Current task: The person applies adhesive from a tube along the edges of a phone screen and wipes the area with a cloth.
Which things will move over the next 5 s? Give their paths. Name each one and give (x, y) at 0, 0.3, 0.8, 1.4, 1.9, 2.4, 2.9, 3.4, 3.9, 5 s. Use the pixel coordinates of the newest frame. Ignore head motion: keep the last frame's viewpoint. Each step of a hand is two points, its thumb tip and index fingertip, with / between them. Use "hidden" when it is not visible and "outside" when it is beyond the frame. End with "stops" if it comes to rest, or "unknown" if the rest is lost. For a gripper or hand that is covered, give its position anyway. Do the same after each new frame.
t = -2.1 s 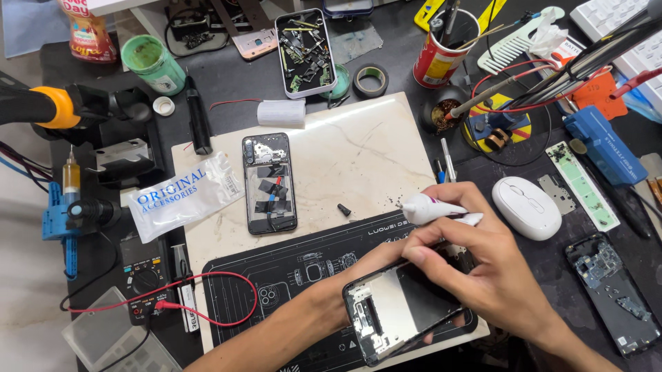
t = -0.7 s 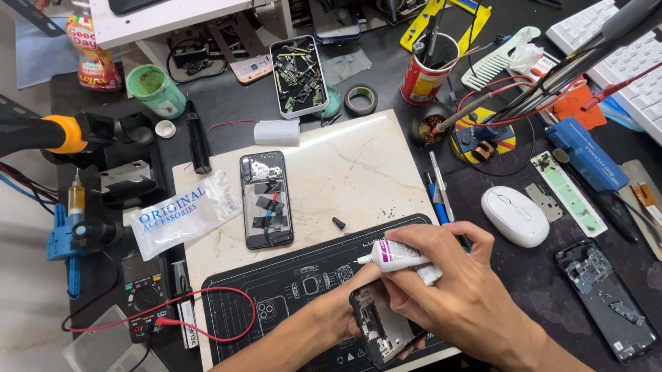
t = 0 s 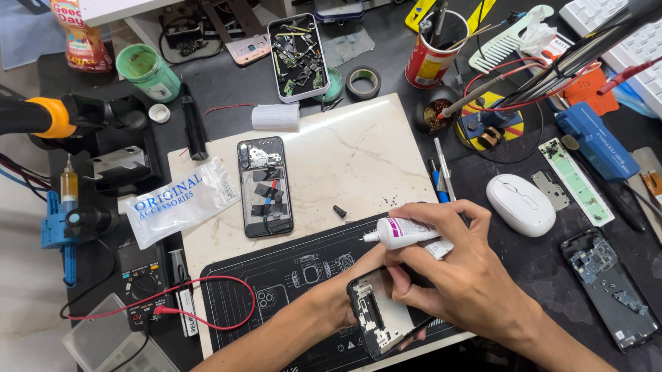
black phone frame with silver inner plate: (398, 305) (402, 300) (409, 293) (371, 241) (377, 246) (378, 248) stops
white glue tube with purple band: (409, 234) (436, 219) (468, 159) (405, 241) (388, 263) stops
left hand: (417, 243)/(431, 281) (417, 236)/(443, 282) (422, 237)/(454, 272) (355, 182)/(404, 199) (368, 187)/(399, 196) (367, 190)/(404, 205) (369, 189)/(405, 206) (368, 194)/(403, 206) (369, 194)/(402, 209) (372, 191)/(406, 202)
right hand: (390, 280)/(395, 261) (415, 266)/(418, 247) (444, 189)/(434, 188) (404, 261)/(402, 211) (379, 275)/(381, 240) (379, 274)/(381, 245) stops

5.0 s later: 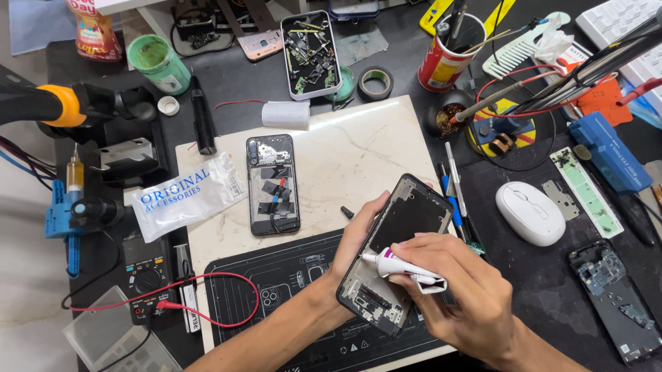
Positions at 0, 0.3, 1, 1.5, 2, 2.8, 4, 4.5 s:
black phone frame with silver inner plate: (394, 254) (391, 257) (386, 263) stops
white glue tube with purple band: (404, 268) (405, 269) (400, 275) (399, 276) (398, 277) (397, 280) (399, 276) (402, 274)
right hand: (395, 276)/(400, 251) (395, 279)/(401, 250) (392, 287)/(394, 259) (391, 288)/(394, 260) (387, 290)/(391, 261) (390, 291)/(393, 264) (391, 287)/(396, 261) (395, 285)/(399, 259)

